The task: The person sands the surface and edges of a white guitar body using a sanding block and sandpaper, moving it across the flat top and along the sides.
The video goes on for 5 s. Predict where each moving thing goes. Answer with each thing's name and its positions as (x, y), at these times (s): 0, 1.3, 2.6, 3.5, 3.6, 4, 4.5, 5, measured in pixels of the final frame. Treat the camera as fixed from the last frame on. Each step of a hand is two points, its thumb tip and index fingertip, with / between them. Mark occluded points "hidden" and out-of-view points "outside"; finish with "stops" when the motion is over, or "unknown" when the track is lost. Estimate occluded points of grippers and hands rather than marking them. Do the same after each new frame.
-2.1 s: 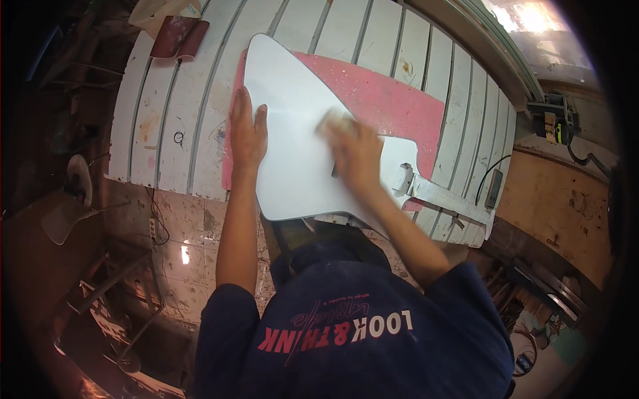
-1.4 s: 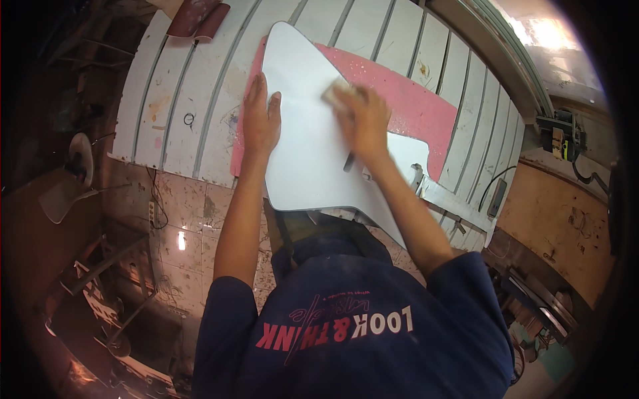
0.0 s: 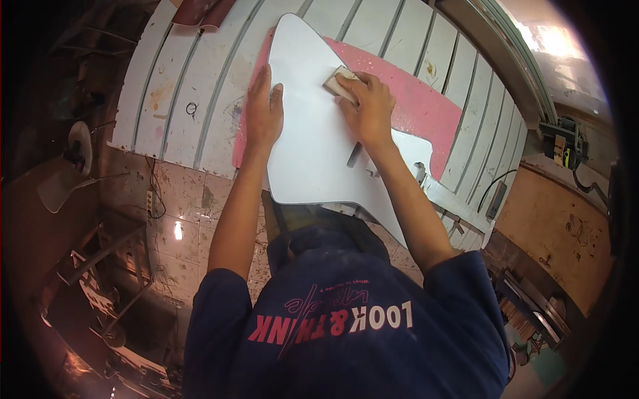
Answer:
sanding block wrapped in sandpaper: (341, 85) (333, 154) (338, 85) (281, 191) (291, 196) (323, 186) (352, 155) (354, 116)
left hand: (279, 86)/(265, 67) (270, 87)/(260, 69) (270, 85)/(262, 68) (274, 193)/(259, 161) (292, 200)/(273, 152) (324, 191)/(324, 140) (337, 161)/(367, 146) (341, 139)/(372, 120)
right hand: (340, 112)/(336, 89) (334, 159)/(329, 139) (334, 108)/(331, 87) (289, 170)/(265, 172) (298, 171)/(273, 175) (335, 171)/(308, 175) (398, 177)/(407, 174) (397, 178)/(404, 175)

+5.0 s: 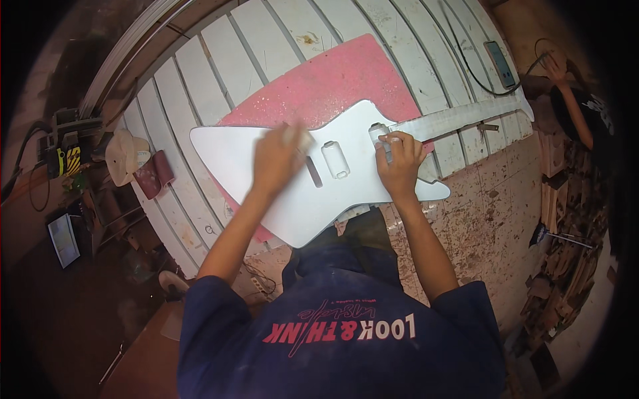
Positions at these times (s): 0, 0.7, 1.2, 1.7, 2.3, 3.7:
sanding block wrapped in sandpaper: (297, 142) (302, 142) (318, 171) (305, 144) (282, 130) (337, 167)
left hand: (307, 164)/(310, 131) (314, 166)/(314, 132) (316, 179)/(320, 146) (315, 166)/(311, 130) (302, 157)/(296, 124) (333, 181)/(334, 151)

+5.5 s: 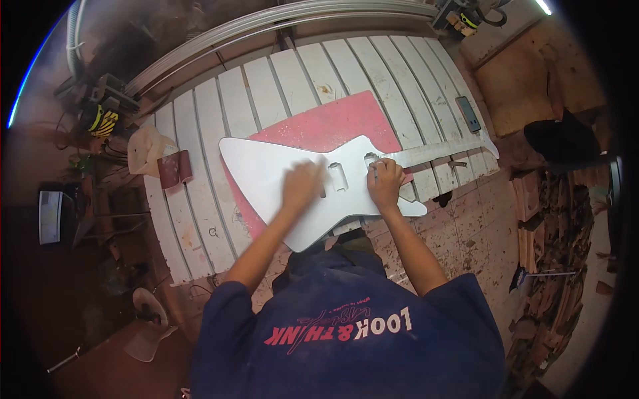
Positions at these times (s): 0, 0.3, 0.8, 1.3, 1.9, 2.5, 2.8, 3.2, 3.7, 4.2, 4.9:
sanding block wrapped in sandpaper: (316, 167) (252, 167) (359, 230) (367, 236) (335, 170) (359, 184) (357, 185) (339, 157) (368, 198) (345, 172) (384, 202)
left hand: (322, 187)/(321, 169) (263, 170)/(243, 156) (341, 217)/(351, 211) (348, 222)/(353, 209) (342, 172)/(326, 155) (356, 193)/(365, 168) (359, 201)/(368, 177) (346, 178)/(353, 155) (362, 205)/(372, 182) (357, 191)/(359, 167) (383, 210)/(381, 186)
right hand: (371, 170)/(373, 165) (383, 169)/(385, 165) (369, 243)/(358, 201) (380, 245)/(364, 205) (388, 166)/(384, 149) (389, 156)/(392, 153) stops

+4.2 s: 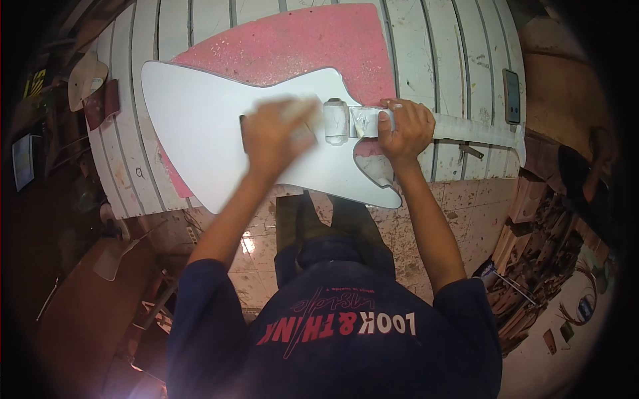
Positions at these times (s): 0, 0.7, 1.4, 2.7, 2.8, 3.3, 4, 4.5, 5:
sanding block wrapped in sandpaper: (301, 118) (348, 175) (325, 148) (313, 157) (235, 134) (214, 147) (186, 102) (200, 82) (249, 105)
left hand: (313, 148)/(322, 117) (344, 183)/(349, 153) (340, 169)/(329, 144) (321, 162)/(307, 144) (267, 142)/(247, 132) (238, 151)/(217, 141) (213, 113)/(196, 102) (214, 90)/(202, 78) (257, 117)/(252, 99)
right hand: (378, 111)/(386, 105) (377, 109)/(384, 103) (375, 107)/(384, 101) (380, 106)/(387, 100) (380, 105)/(387, 100) (384, 105)/(388, 97) (397, 106)/(401, 102) (395, 109)/(400, 106) (381, 94)/(381, 88)

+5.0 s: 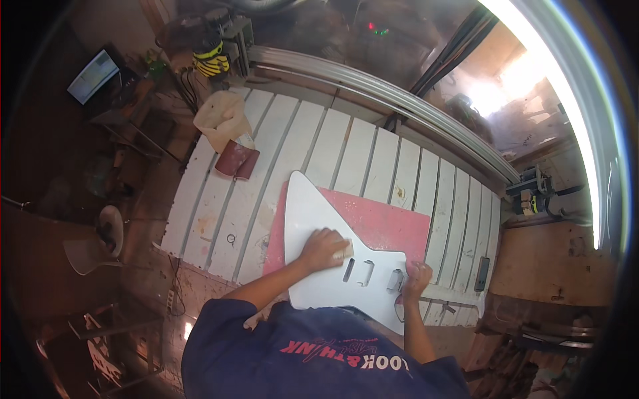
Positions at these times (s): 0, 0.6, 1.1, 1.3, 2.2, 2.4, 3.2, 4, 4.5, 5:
sanding block wrapped in sandpaper: (340, 247) (352, 274) (344, 288) (333, 260) (294, 192) (292, 236) (294, 278) (300, 286) (326, 235) (337, 243)
left hand: (342, 257)/(345, 244) (350, 263)/(351, 246) (325, 283)/(321, 266) (297, 254)/(286, 242) (282, 257)/(283, 249) (281, 257)/(283, 249) (279, 255)/(279, 245) (281, 256)/(279, 247) (283, 252)/(279, 247) (281, 250)/(276, 243)
right hand: (413, 268)/(412, 263) (367, 254)/(345, 256) (352, 268)/(328, 272) (330, 271)/(328, 255) (295, 211)/(286, 199) (294, 239)/(285, 228) (294, 279)/(285, 271) (299, 280)/(295, 273) (327, 245)/(319, 235) (331, 257)/(329, 249)

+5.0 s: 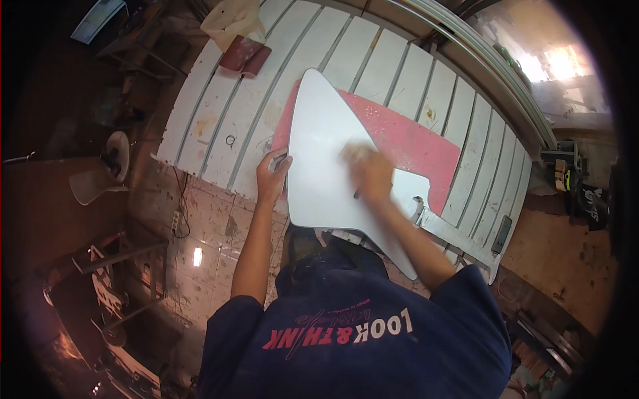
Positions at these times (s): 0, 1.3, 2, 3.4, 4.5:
sanding block wrapped in sandpaper: (354, 156) (316, 204) (315, 205) (347, 124) (327, 98)
left hand: (290, 159)/(286, 152) (283, 181)/(281, 174) (300, 201)/(290, 174) (304, 226)/(290, 175) (306, 230)/(293, 175)
right hand: (346, 171)/(344, 162) (323, 200)/(318, 193) (323, 201)/(318, 190) (339, 146)/(338, 127) (322, 123)/(317, 106)

